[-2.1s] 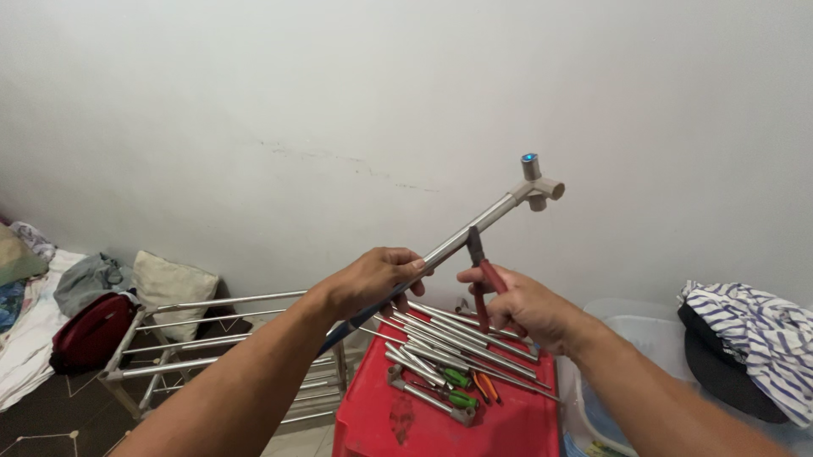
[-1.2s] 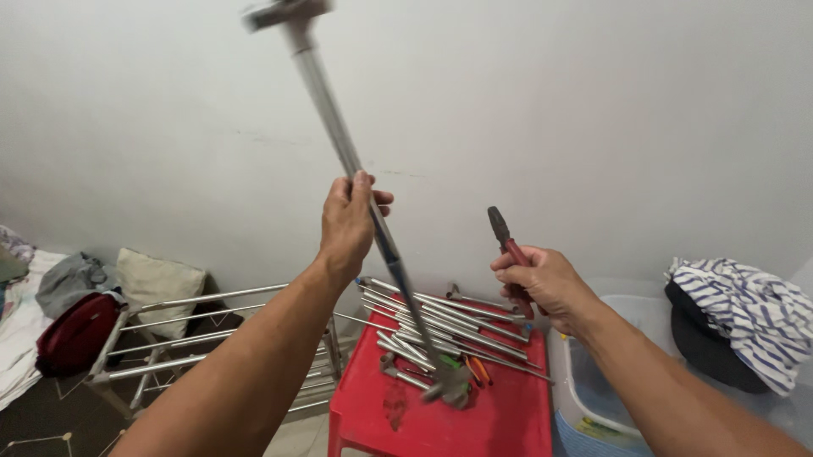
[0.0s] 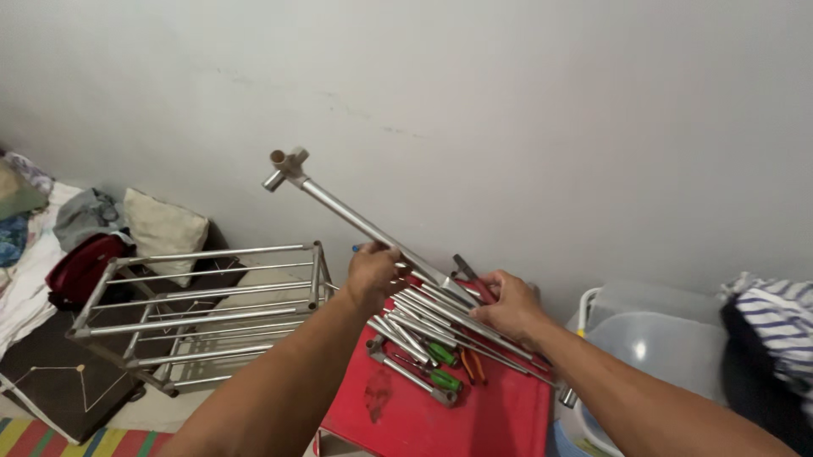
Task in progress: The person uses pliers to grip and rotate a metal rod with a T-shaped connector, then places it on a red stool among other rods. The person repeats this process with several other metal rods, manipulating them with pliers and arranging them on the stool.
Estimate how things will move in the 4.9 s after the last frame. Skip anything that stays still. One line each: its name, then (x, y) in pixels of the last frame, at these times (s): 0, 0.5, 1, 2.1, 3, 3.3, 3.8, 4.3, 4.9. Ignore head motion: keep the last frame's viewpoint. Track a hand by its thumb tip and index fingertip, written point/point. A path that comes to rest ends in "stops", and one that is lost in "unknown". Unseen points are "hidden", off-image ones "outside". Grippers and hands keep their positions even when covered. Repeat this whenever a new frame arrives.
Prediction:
long metal rod with T-shaped connectors: (426, 269) (440, 251) (448, 231) (463, 376) stops
red-handled pliers: (476, 281) (483, 263) (483, 241) (486, 217) (494, 227) (504, 234) (519, 222) (509, 215) (497, 232)
short dented metal tube: hidden (431, 285) (431, 285) (415, 213) (414, 230) (421, 245) (449, 276) (460, 256) (448, 262)
left hand: (395, 250)/(395, 247) (396, 285)/(395, 280) (375, 257)/(362, 246) (367, 183)/(355, 188) (353, 212)/(349, 221) (373, 227)/(355, 225) (441, 277)/(432, 280) (448, 261)/(459, 278) (431, 247)/(452, 266)
right hand: (473, 315)/(479, 283) (482, 295)/(492, 259) (471, 265)/(480, 229) (486, 240)/(489, 211) (487, 216)/(476, 221) (474, 231)/(480, 226) (486, 217)/(492, 210) (487, 202)/(482, 193) (464, 226)/(460, 212)

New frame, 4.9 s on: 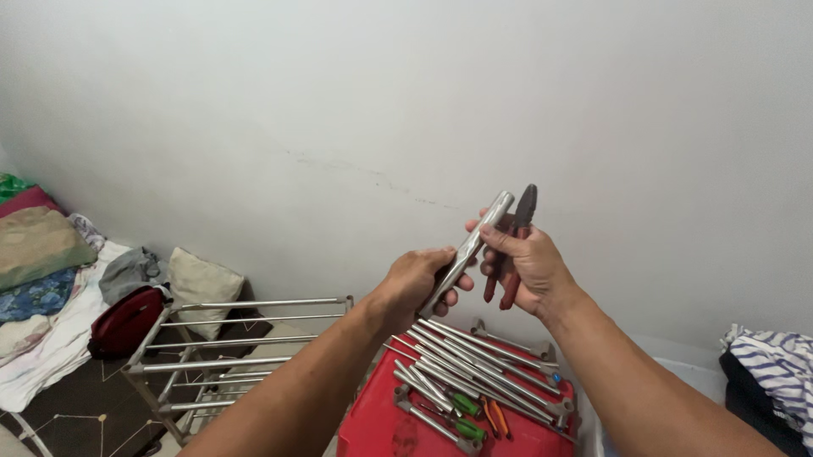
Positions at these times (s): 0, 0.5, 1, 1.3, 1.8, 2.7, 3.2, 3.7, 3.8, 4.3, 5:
red-handled pliers: (518, 235) (515, 237) (514, 232) (511, 234) (485, 275) (466, 273) stops
short dented metal tube: (466, 253) (480, 223) (478, 228) (472, 233) (433, 237) (432, 233) (441, 230) (444, 232) (440, 229) (431, 226) (424, 241)
left hand: (449, 247)/(470, 267) (473, 238)/(462, 259) (464, 242)/(462, 247) (454, 244)/(471, 262) (431, 259)/(427, 242) (406, 232)/(422, 239) (418, 232)/(425, 242) (420, 240)/(430, 239) (418, 238)/(432, 240) (409, 235)/(431, 242) (397, 248)/(421, 255)
right hand: (485, 227)/(482, 213) (480, 235)/(472, 225) (476, 237)/(480, 213) (480, 236)/(475, 208) (494, 283)/(483, 274) (483, 326)/(453, 295) (477, 339)/(443, 275) (472, 342)/(443, 278) (472, 341)/(444, 277) (475, 332)/(449, 275) (465, 321)/(447, 277)

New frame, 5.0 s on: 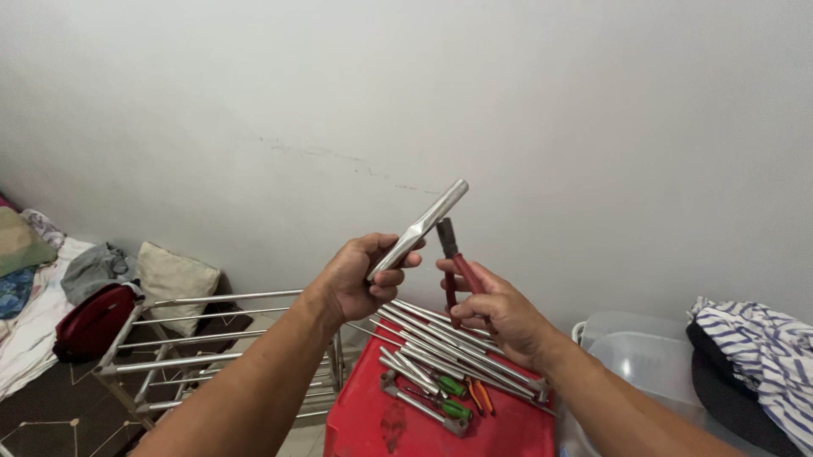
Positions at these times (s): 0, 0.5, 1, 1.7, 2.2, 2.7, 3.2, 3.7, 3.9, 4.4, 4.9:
red-handled pliers: (455, 261) (458, 267) (443, 279) (441, 281) (440, 283) (443, 284) stops
short dented metal tube: (418, 231) (413, 244) (428, 245) (428, 248) (428, 251) (432, 254) (428, 255) (422, 262) (417, 260) (417, 253) (423, 260)
left hand: (391, 238)/(416, 245) (384, 242)/(390, 255) (402, 248)/(414, 255) (407, 253)/(416, 254) (411, 256)/(416, 260) (413, 259)/(420, 262) (411, 266)/(417, 266) (401, 259)/(416, 275) (400, 258)/(415, 278) (397, 254)/(420, 273) (404, 257)/(421, 282)
right hand: (459, 310)/(441, 267) (465, 312)/(447, 274) (455, 325)/(430, 288) (454, 315)/(429, 288) (457, 312)/(429, 288) (454, 316)/(429, 292) (450, 324)/(425, 290) (469, 343)/(431, 301) (470, 349)/(434, 313) (466, 343)/(433, 305) (464, 344)/(429, 302)

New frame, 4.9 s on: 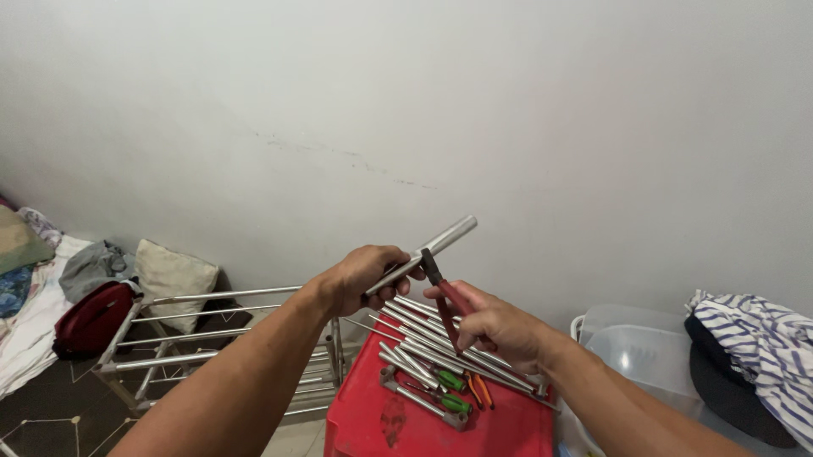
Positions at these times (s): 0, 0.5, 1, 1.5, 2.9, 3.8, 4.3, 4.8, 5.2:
red-handled pliers: (442, 287) (442, 291) (445, 292) (443, 292) (453, 277) (457, 280) (464, 273) (461, 264) (461, 263)
short dented metal tube: (420, 256) (423, 260) (425, 258) (426, 257) (428, 238) (436, 239) (427, 229) (416, 231) (416, 228)
left hand: (402, 254)/(418, 279) (412, 260)/(420, 290) (438, 266)/(400, 294) (437, 265)/(401, 293) (403, 241)/(418, 260) (424, 250)/(432, 243) (422, 237)/(441, 238) (405, 222)/(410, 231) (409, 226)/(423, 231)
right hand: (461, 340)/(426, 298) (464, 346)/(424, 303) (467, 344)/(426, 308) (464, 344)/(426, 307) (465, 331)/(447, 299) (465, 334)/(440, 314) (464, 319)/(438, 295) (468, 311)/(436, 289) (470, 313)/(438, 287)

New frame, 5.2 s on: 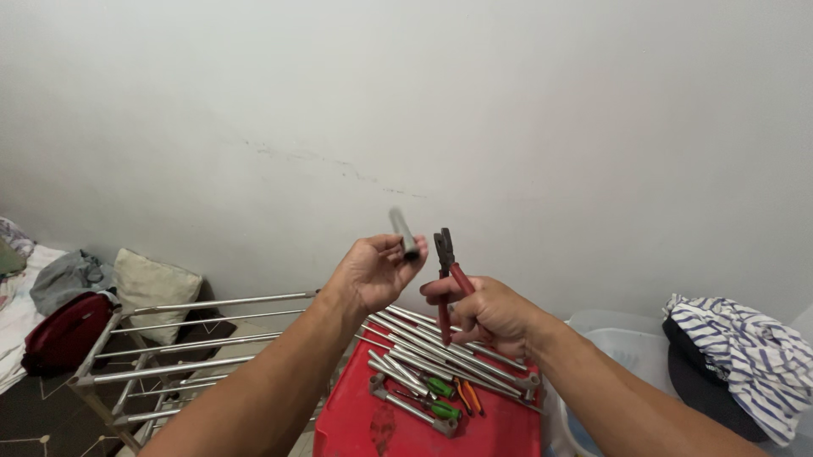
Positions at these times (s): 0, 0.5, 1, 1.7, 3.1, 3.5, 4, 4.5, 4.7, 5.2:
red-handled pliers: (448, 270) (442, 276) (435, 284) (438, 299) (439, 312) (438, 309) (446, 287) (449, 278) (455, 276) (479, 256)
short dented metal tube: (404, 236) (410, 234) (415, 252) (421, 266) (425, 280) (424, 276) (418, 248) (423, 246) (431, 254) (448, 259)
left hand: (397, 234)/(411, 239) (389, 241)/(400, 244) (399, 254)/(406, 270) (410, 267)/(426, 267) (415, 278)/(434, 289) (409, 284)/(433, 286) (405, 242)/(419, 264) (403, 245)/(419, 261) (405, 252)/(417, 264) (418, 263)/(439, 260)
right hand: (458, 320)/(426, 295) (459, 325)/(426, 298) (457, 329)/(420, 306) (466, 342)/(422, 328) (466, 354)/(422, 345) (462, 352)/(423, 342) (478, 332)/(430, 314) (476, 326)/(429, 303) (480, 318)/(440, 297) (455, 265)/(446, 261)

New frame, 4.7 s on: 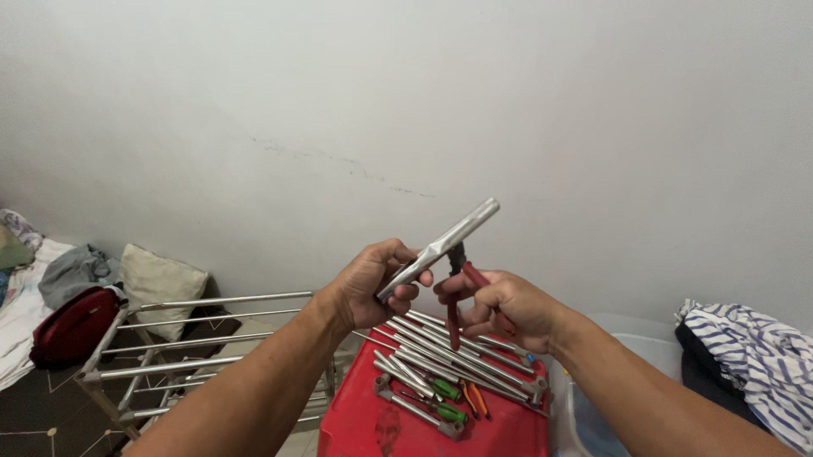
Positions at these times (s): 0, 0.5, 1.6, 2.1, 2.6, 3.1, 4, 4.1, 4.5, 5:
red-handled pliers: (461, 273) (486, 253) (460, 283) (459, 291) (455, 293) (455, 291) (443, 290) (442, 289) (438, 286) (442, 282)
short dented metal tube: (438, 250) (454, 256) (444, 250) (446, 258) (445, 260) (442, 258) (427, 252) stops
left hand: (412, 249)/(424, 260) (425, 259)/(446, 257) (427, 249)/(425, 263) (424, 255)/(430, 273) (425, 258)/(427, 277) (425, 257)/(425, 272) (419, 256)/(420, 276) (420, 256)/(421, 275) (418, 264)/(413, 267) (421, 255)/(417, 265)
right hand: (486, 314)/(446, 293) (462, 262)/(453, 258) (477, 333)/(443, 310) (480, 342)/(442, 326) (480, 343)/(441, 329) (477, 337)/(444, 324) (451, 339)/(422, 299) (452, 340)/(423, 300) (458, 336)/(420, 297) (461, 331)/(425, 299)

